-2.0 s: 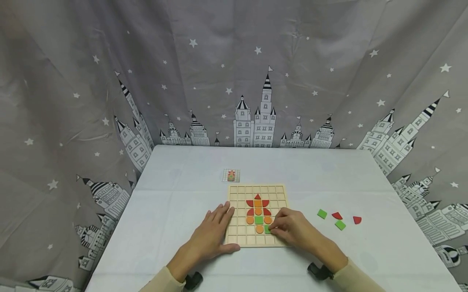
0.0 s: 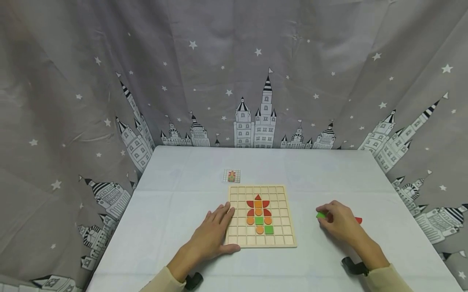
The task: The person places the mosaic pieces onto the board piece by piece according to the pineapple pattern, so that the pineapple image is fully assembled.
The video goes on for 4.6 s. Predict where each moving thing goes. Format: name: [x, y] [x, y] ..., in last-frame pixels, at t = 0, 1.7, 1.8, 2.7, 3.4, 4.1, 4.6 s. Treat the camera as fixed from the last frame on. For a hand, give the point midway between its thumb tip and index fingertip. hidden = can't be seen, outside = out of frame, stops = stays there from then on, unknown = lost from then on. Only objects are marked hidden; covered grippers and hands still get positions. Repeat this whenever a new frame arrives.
green square mosaic tile: [321, 216] [282, 219] [278, 221] [255, 231] [251, 232] stops
right hand: [308, 216] [271, 219] [268, 221] [247, 232] stops

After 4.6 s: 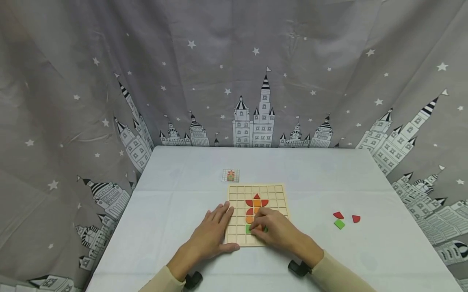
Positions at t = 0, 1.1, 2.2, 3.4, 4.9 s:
green square mosaic tile: [339, 224] hidden [337, 223] [306, 221] [261, 240]
right hand: [243, 230] [306, 221] [325, 224] [295, 221] [253, 242]

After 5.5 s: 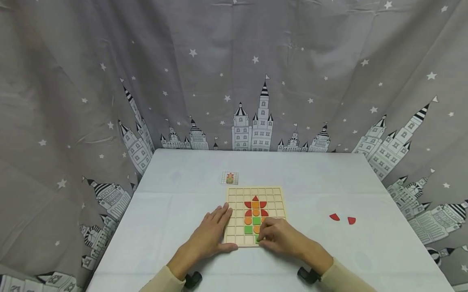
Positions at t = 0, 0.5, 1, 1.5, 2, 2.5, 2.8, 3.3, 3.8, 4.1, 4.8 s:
red quarter-circle mosaic tile: [334, 217] [334, 217] [334, 217] [334, 217] [334, 217] [333, 215] [333, 216] [330, 214] [323, 214] [318, 216] [297, 221]
right hand: [250, 242] [247, 241] [258, 232] [294, 216] [316, 215] [318, 217] [318, 217] [316, 215] [310, 216] [304, 216] [284, 222]

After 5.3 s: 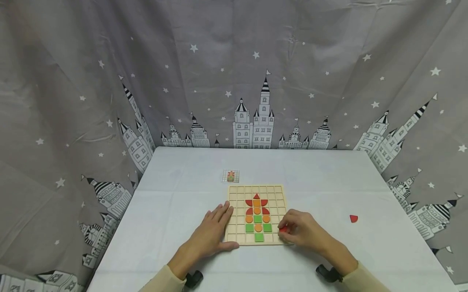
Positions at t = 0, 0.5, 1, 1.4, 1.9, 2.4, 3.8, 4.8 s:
red quarter-circle mosaic tile: [284, 230] [271, 235] [268, 237] stops
red quarter-circle mosaic tile: [353, 218] [353, 218] [353, 218] [353, 218] [353, 218] [353, 218] [354, 219] [327, 223]
right hand: [270, 232] [263, 238] [260, 240] [260, 238] [258, 238] [267, 234] [339, 223] [315, 226]

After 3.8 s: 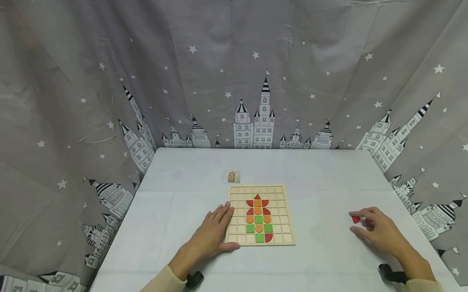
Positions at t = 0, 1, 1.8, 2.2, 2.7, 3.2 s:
red quarter-circle mosaic tile: [355, 219] [328, 222] [286, 221] [259, 228] [250, 236] hidden
right hand: [341, 222] [316, 226] [278, 223] [251, 230] [240, 237] unknown

